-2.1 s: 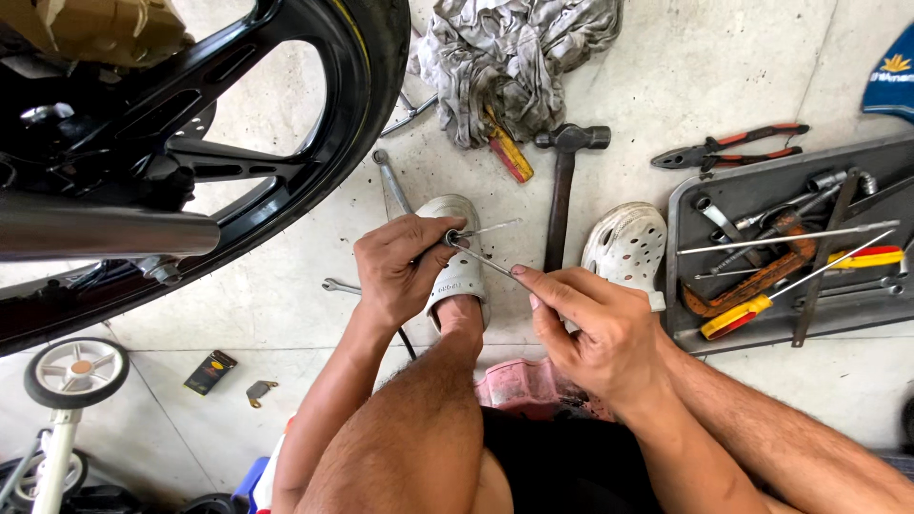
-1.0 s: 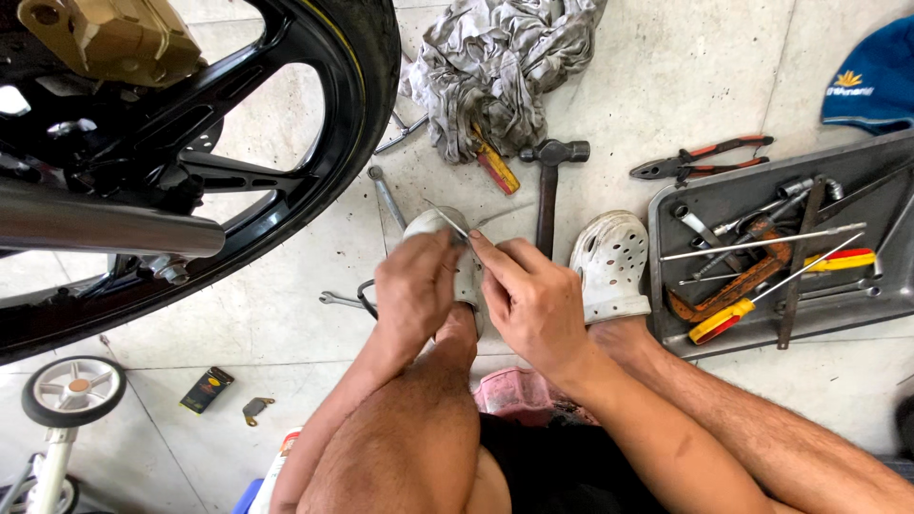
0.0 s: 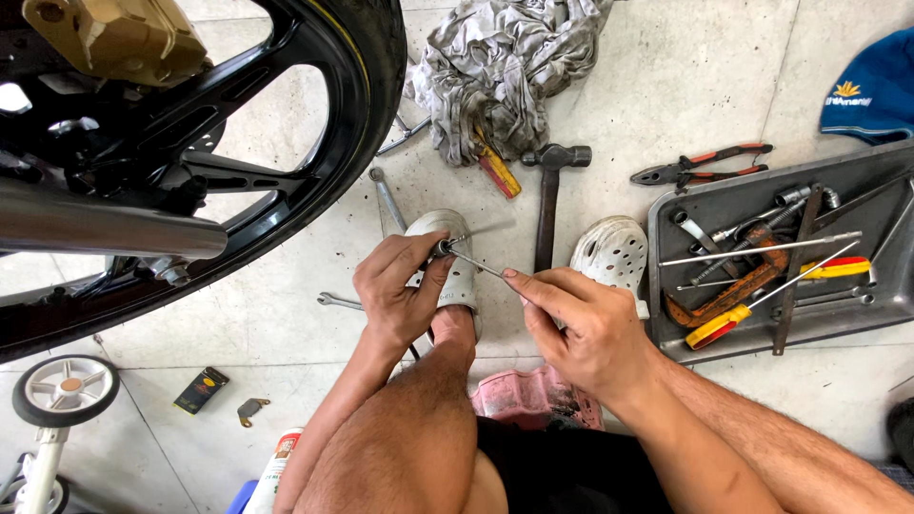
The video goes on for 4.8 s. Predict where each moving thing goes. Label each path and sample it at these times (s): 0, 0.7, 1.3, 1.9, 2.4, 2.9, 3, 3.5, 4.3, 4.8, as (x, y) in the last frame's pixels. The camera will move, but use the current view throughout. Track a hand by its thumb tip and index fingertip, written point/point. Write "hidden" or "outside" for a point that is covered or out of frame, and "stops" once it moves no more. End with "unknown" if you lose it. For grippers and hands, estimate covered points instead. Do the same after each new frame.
black cable with metal end fitting: (443, 247) (432, 269) (446, 254) (443, 265) (429, 308) (460, 390) (457, 432) outside outside outside
small yellow and black screwdriver: (501, 276) (609, 213) (533, 194) stops
red and black pliers: (683, 171) (683, 171) (683, 171) (685, 164) (680, 180) (724, 513) outside hidden hidden hidden
left hand: (452, 252)/(448, 233) (445, 271)/(443, 266) (454, 258)/(456, 245) (440, 276)/(458, 256) (413, 326)/(447, 294) (467, 407)/(465, 369) (447, 463)/(468, 405) outside outside outside
right hand: (531, 296)/(503, 283) (607, 215)/(596, 205) (617, 164)/(610, 128) (723, 149)/(715, 143) (726, 268)/(713, 244) outside/(782, 480) outside outside outside outside

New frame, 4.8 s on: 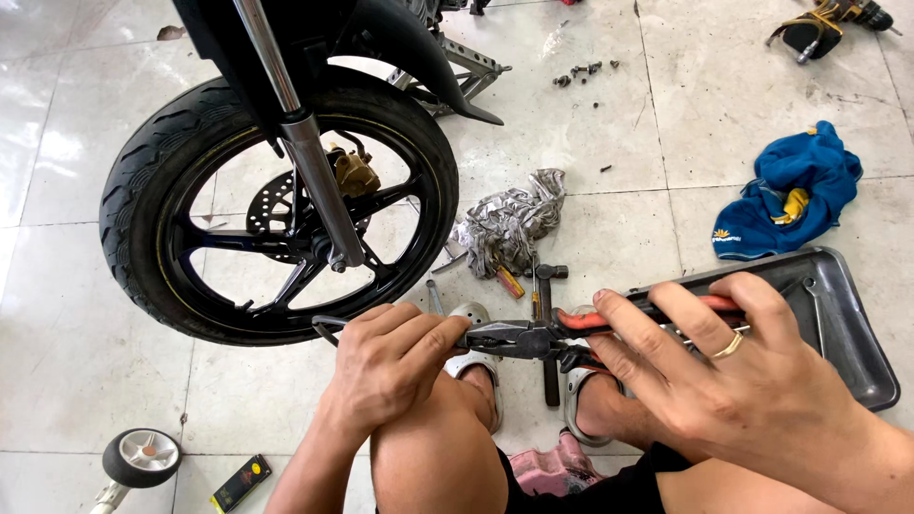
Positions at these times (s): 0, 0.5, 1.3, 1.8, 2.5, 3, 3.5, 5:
black cable with metal end fitting: (463, 338) (464, 334) (459, 335) (462, 333) (467, 330) (480, 327) (486, 281) (499, 324)
red and black pliers: (550, 340) (557, 335) (554, 330) (551, 320) (642, 271) (623, 244) (610, 234) (601, 223)
left hand: (454, 331)/(464, 322) (453, 320)/(466, 314) (459, 332)/(463, 322) (466, 336)/(470, 321) (468, 338)/(484, 325) (474, 328)/(497, 323) (487, 287)/(487, 281) (492, 322)/(484, 318)
right hand: (590, 352)/(608, 329) (624, 347)/(601, 332) (597, 355)/(595, 315) (608, 323)/(600, 300) (677, 301)/(665, 286) (669, 288)/(638, 252) (609, 268)/(616, 256) (550, 293)/(552, 287)

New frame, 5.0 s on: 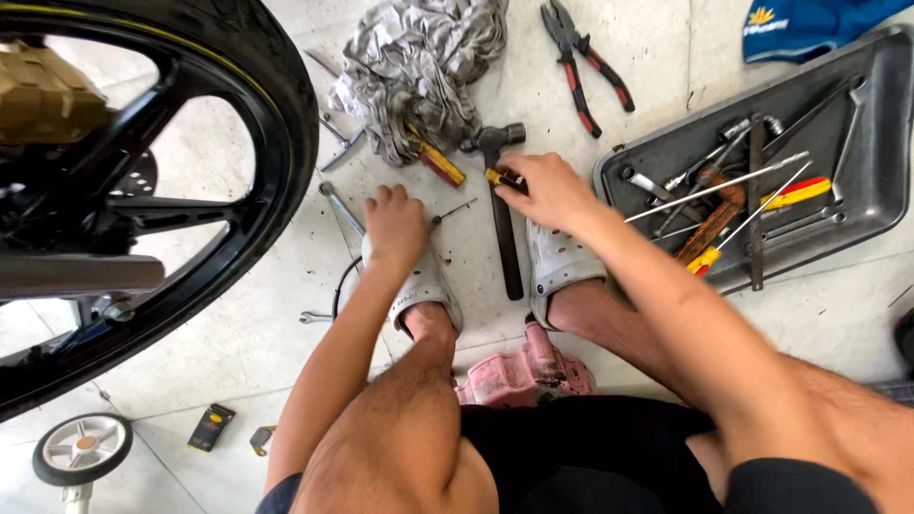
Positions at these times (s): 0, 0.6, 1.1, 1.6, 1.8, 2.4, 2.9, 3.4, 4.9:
small yellow and black screwdriver: (496, 176) (488, 213) (489, 212) (488, 212) (486, 212) (486, 211) (468, 221) (466, 231) (468, 242)
left hand: (425, 221)/(414, 215) (425, 223)/(429, 223) (424, 222)/(427, 225) (426, 222)/(426, 224) (427, 222)/(427, 224) (427, 223)/(427, 222) (420, 218)/(424, 226) (431, 234)/(422, 231) (493, 260)/(498, 247)
right hand: (499, 186)/(501, 170) (493, 219)/(490, 211) (495, 219)/(490, 210) (494, 218)/(490, 210) (493, 219)/(489, 211) (492, 218)/(489, 210) (478, 226)/(480, 228) (480, 240)/(482, 243) (498, 264)/(497, 239)

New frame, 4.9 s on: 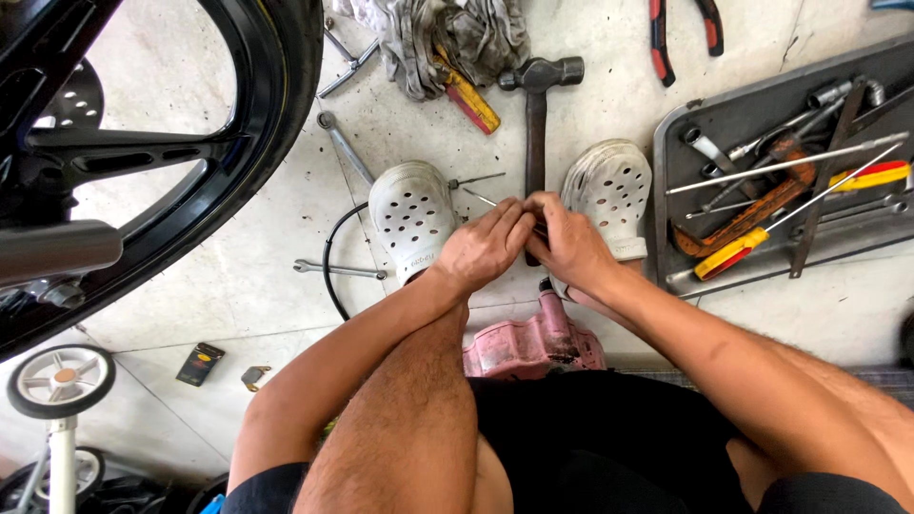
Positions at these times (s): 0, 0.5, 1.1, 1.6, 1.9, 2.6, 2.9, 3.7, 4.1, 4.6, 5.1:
small yellow and black screwdriver: (496, 204) (491, 199) (524, 203) (517, 206) (512, 204) (509, 202) (508, 202) (495, 203) (488, 204) (487, 207) (477, 202)
left hand: (522, 228)/(530, 212) (515, 215)/(520, 202) (443, 178)/(444, 181) (448, 182)/(442, 183) (446, 183)/(442, 183) (448, 184)/(438, 179) (449, 179)/(445, 179) (503, 205)/(505, 181) (509, 220)/(516, 203) (499, 222)/(511, 201) (497, 222)/(505, 206)
right hand: (525, 232)/(528, 202) (517, 224)/(515, 192) (524, 214)/(525, 185) (517, 217)/(517, 189) (511, 215)/(509, 195) (507, 208)/(508, 197) (506, 207)/(510, 199) (496, 186)/(491, 161) (492, 208)/(490, 180) (514, 176)/(506, 161) (499, 169)/(490, 164)

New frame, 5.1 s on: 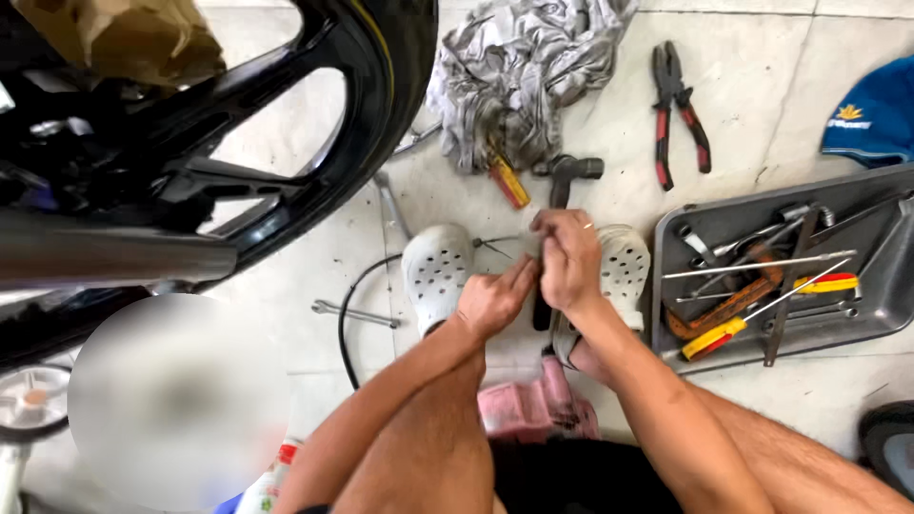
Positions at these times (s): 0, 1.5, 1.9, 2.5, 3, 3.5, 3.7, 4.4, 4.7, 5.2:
black cable with metal end fitting: (477, 243) (455, 249) (455, 288) (455, 302) (479, 314) (485, 224) (480, 205) (494, 224) (489, 227) (481, 239)
small yellow and black screwdriver: (514, 258) (560, 287) (571, 316) (560, 329) (574, 328) (555, 245) (542, 220) (548, 247) (549, 254) (533, 257)
left hand: (523, 279)/(532, 266) (473, 258)/(462, 234) (474, 298)/(468, 272) (464, 303)/(464, 280) (485, 318)/(477, 296) (488, 227)/(482, 217) (485, 209)/(481, 210) (477, 224)/(478, 234) (473, 227)/(472, 232) (467, 234)/(463, 238)
right hand: (549, 231)/(536, 227) (574, 303)/(554, 281) (604, 325)/(575, 312) (597, 343)/(563, 328) (604, 346)/(574, 325) (564, 259)/(556, 248) (550, 232)/(545, 221) (544, 253)/(545, 240) (548, 262)/(549, 248) (532, 262)/(532, 255)

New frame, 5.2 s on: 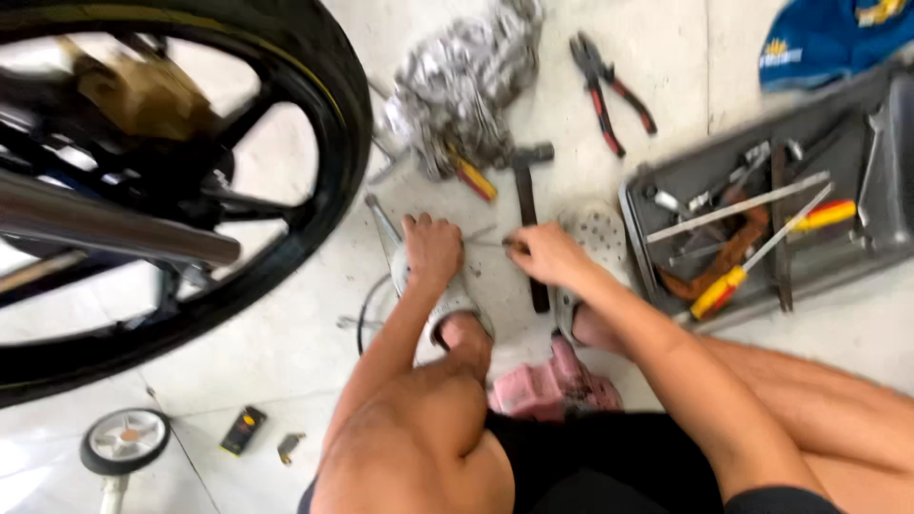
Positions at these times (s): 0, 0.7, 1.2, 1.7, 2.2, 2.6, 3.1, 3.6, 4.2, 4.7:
small yellow and black screwdriver: (510, 246) (504, 242) (515, 241) (506, 250) (446, 212) (486, 268) (493, 262) (490, 255) stops
ball-peen hammer: (527, 208) (527, 208) (527, 208) (527, 208) (527, 208) (554, 215) (593, 267) (593, 276) (574, 296) (591, 297)
left hand: (449, 238)/(448, 243) (456, 246)/(453, 239) (462, 253)/(452, 233) (495, 272)/(499, 244) (457, 224)/(453, 202) (512, 289)/(530, 284) (513, 278)/(521, 274) (509, 266)/(516, 256) (502, 258)/(504, 250) (506, 265)/(507, 257)
right hand: (509, 249)/(510, 245) (503, 249)/(497, 240) (516, 248)/(512, 240) (505, 255)/(504, 235) (517, 218)/(542, 180) (536, 203)/(539, 189) (575, 250)/(577, 245) (576, 265)/(571, 262) (566, 295)/(570, 293) (574, 290)/(582, 304)

